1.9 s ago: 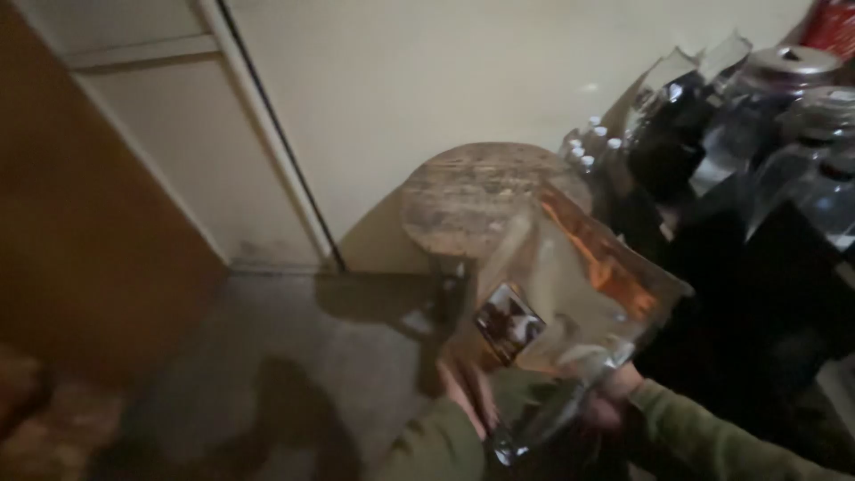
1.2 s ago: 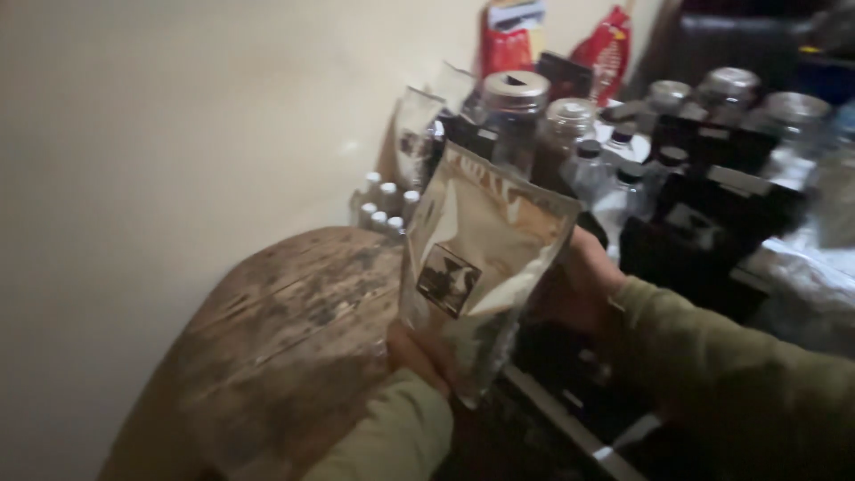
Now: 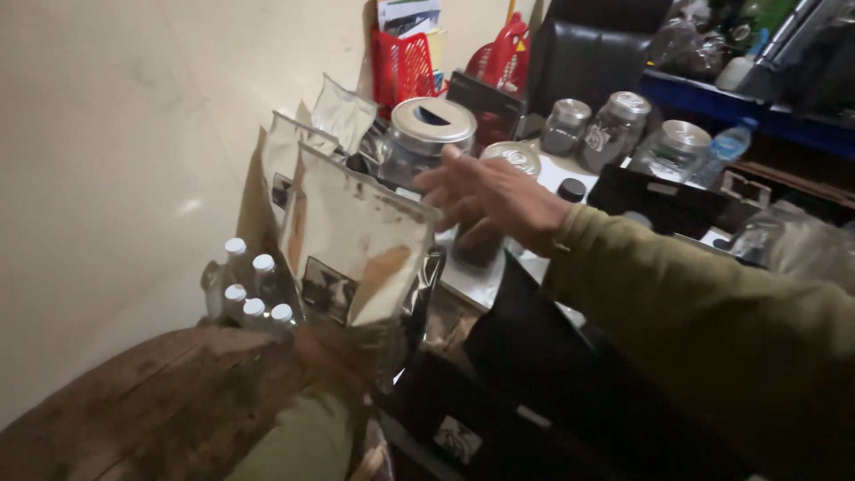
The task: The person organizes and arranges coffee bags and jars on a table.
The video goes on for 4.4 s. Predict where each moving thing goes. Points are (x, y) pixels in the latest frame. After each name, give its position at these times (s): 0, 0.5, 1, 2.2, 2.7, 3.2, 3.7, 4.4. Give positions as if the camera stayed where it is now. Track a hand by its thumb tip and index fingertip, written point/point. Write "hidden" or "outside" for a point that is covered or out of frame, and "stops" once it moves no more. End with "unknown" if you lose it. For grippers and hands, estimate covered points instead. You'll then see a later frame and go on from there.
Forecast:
silver coffee bag with picture label: (358, 267) (317, 241) (306, 241) (261, 206) (279, 216) (286, 222) (332, 169) (332, 169)
large plain black coffee bag: (541, 341) (541, 341) (541, 341) (541, 341) (541, 341) (541, 341) (541, 341) (527, 369)
left hand: (367, 305)/(383, 316) (303, 299)/(319, 305) (290, 290)/(310, 301) (267, 247)/(289, 253) (311, 251)/(340, 245) (316, 255)/(340, 258) (345, 295)/(349, 305) (393, 319)/(403, 330)
right hand: (447, 151)/(416, 189) (418, 214)/(426, 202) (436, 246)/(447, 245) (315, 164)/(333, 171) (320, 186)/(339, 186) (331, 195)/(350, 201) (429, 183)/(435, 181) (502, 314)/(516, 314)

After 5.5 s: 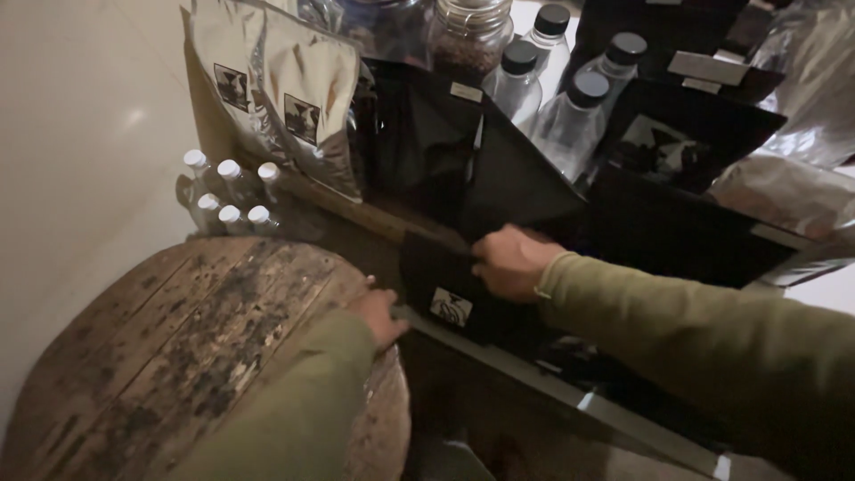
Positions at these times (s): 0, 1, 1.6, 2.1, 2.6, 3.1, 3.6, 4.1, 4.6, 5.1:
black coffee bag with white logo: (461, 297) (413, 238) (379, 219) (577, 114) stops
small black coffee bag with picture label: (574, 358) (574, 358) (574, 358) (574, 358) (653, 354) (628, 330) (570, 267) (680, 185) stops
small black coffee bag with picture label: (668, 144) (668, 144) (668, 144) (668, 144) (668, 144) (668, 144) (668, 144) outside outside (850, 138)
left hand: (406, 319)/(389, 289) (380, 181)/(378, 167) (337, 162)/(337, 152) (472, 247)/(475, 231) (595, 298)/(619, 285) (546, 251)/(563, 245) (519, 224)/(533, 203) (692, 279)/(713, 273) (785, 253)/(803, 252) outside
right hand: (480, 272)/(484, 272) (440, 211)/(447, 207) (413, 199)/(412, 182) (618, 178)/(583, 166) (713, 380)/(698, 348) (655, 323)/(651, 318) (659, 301)/(641, 260) outside outside outside

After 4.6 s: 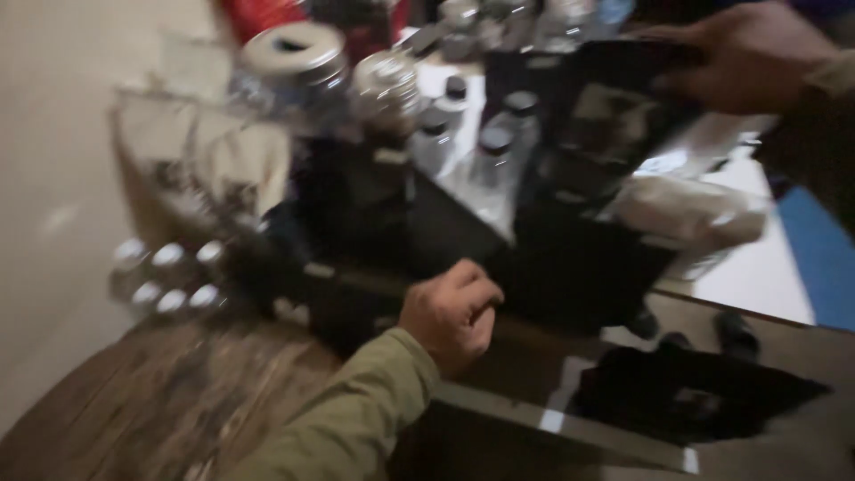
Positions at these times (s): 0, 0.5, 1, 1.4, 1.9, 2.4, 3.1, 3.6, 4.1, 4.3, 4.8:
small black coffee bag with picture label: (608, 120) (563, 148) (702, 42) (686, 168) (589, 279) (565, 319) (546, 325) (535, 366) (537, 375) (531, 369) (537, 375)
small black coffee bag with white stickers: (498, 153) (498, 153) (498, 153) (544, 135) (562, 100) outside (510, 186) (452, 295) (449, 334) (447, 337) (459, 344)
left hand: (489, 298)/(496, 295) (528, 54)/(533, 56) (526, 112)/(522, 96) (498, 122)/(496, 119) (532, 100)/(522, 89) outside (459, 148)/(477, 141) (436, 272)/(451, 257) (433, 325)/(444, 306) (434, 331)/(444, 309) (445, 344)/(451, 317)
right hand: (665, 83)/(647, 31) (594, 117)/(595, 107) outside (717, 159)/(690, 156) (604, 279)/(600, 275) (585, 303)/(581, 297) (574, 310)/(574, 304) (567, 358)/(556, 352) (568, 375)/(573, 366) (561, 365)/(570, 364) (565, 384)/(564, 367)

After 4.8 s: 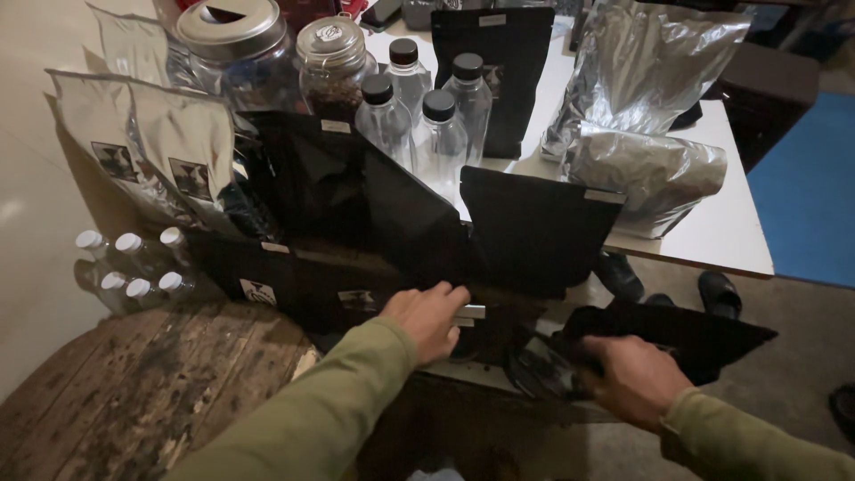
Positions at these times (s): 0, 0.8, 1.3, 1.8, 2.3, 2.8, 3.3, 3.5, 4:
small black coffee bag with picture label: (550, 363) (525, 334) (506, 353) hidden hidden hidden hidden hidden hidden
small black coffee bag with white stickers: (468, 331) (436, 328) stops
tall matte black coffee bag: (494, 80) (494, 80) (494, 80) (487, 72) (485, 81) (494, 113) (508, 122) (511, 132) (499, 145)
left hand: (453, 331)/(459, 302) (469, 276)/(467, 262) (489, 93)/(484, 93) (472, 93)/(468, 60) (460, 87)/(465, 70) (441, 92)/(437, 61) (437, 93)/(436, 65) (437, 94)/(436, 72) (452, 117)/(461, 77)
right hand: (579, 372)/(578, 354) (555, 337)/(555, 318) (542, 144)/(558, 154) (517, 50)/(516, 1) (503, 52)/(511, 46) (528, 90)/(537, 89) (552, 93)/(552, 94) (558, 100)/(549, 104) (540, 108)/(540, 112)

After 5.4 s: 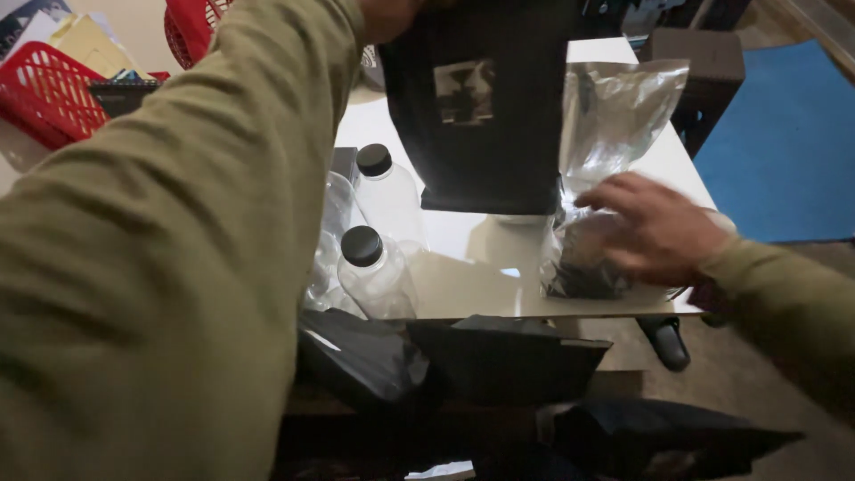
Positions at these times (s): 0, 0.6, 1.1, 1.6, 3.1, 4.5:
tall matte black coffee bag: hidden hidden (407, 111) (411, 144) hidden (532, 194)
tall silver foil bag: (617, 120) (617, 120) (617, 120) (617, 120) (616, 145) (591, 136)
folded silver foil bag: (601, 254) (683, 212) (683, 212) (683, 212) (620, 256) (516, 248)
right hand: (601, 259)/(582, 209) (459, 214)/(462, 186) (438, 231)/(441, 203) (469, 220)/(472, 192) (682, 229)/(689, 222) (613, 220)/(606, 227)

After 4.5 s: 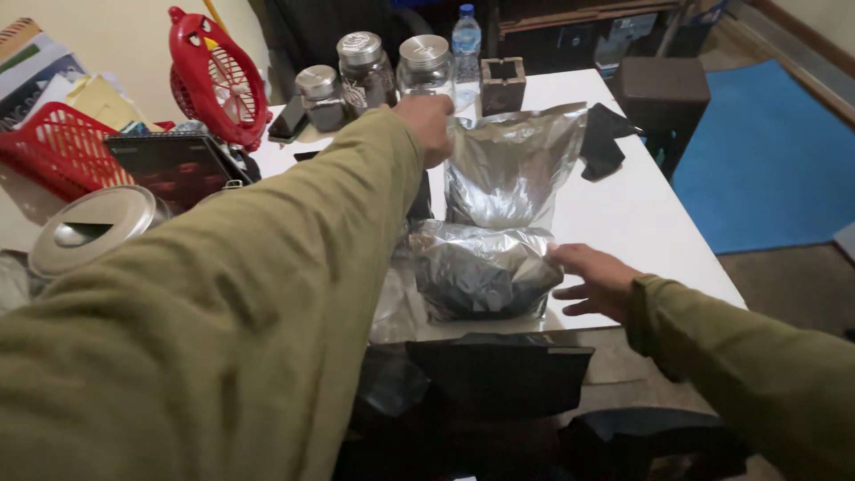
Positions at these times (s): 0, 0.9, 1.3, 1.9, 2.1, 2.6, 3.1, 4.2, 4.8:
tall silver foil bag: (510, 167) (360, 217) stops
folded silver foil bag: (484, 271) (354, 291) (354, 291) (354, 291) (354, 291) (354, 291) (354, 291) hidden hidden
square wooden ashtray: (502, 84) (502, 84) (502, 84) (502, 84) (502, 84) (502, 84) (502, 84) (462, 46) (462, 16)
black cloth mask: (604, 140) (604, 140) (604, 140) (604, 140) (604, 140) (604, 140) (529, 122) (496, 171) (496, 171)
left hand: (442, 143)/(448, 116) (801, 347)/(775, 311) (747, 322)/(705, 303) (656, 144)/(634, 145) (635, 142)/(616, 149) (563, 97)/(553, 112) (531, 103)/(508, 132) (464, 72)/(449, 83) outside/(419, 15)
right hand: (549, 247)/(552, 253) outside outside (727, 127)/(707, 144) (637, 122)/(622, 139) (545, 71)/(535, 94) (494, 67)/(492, 81) (439, 63)/(438, 80) (415, 48)/(417, 58)

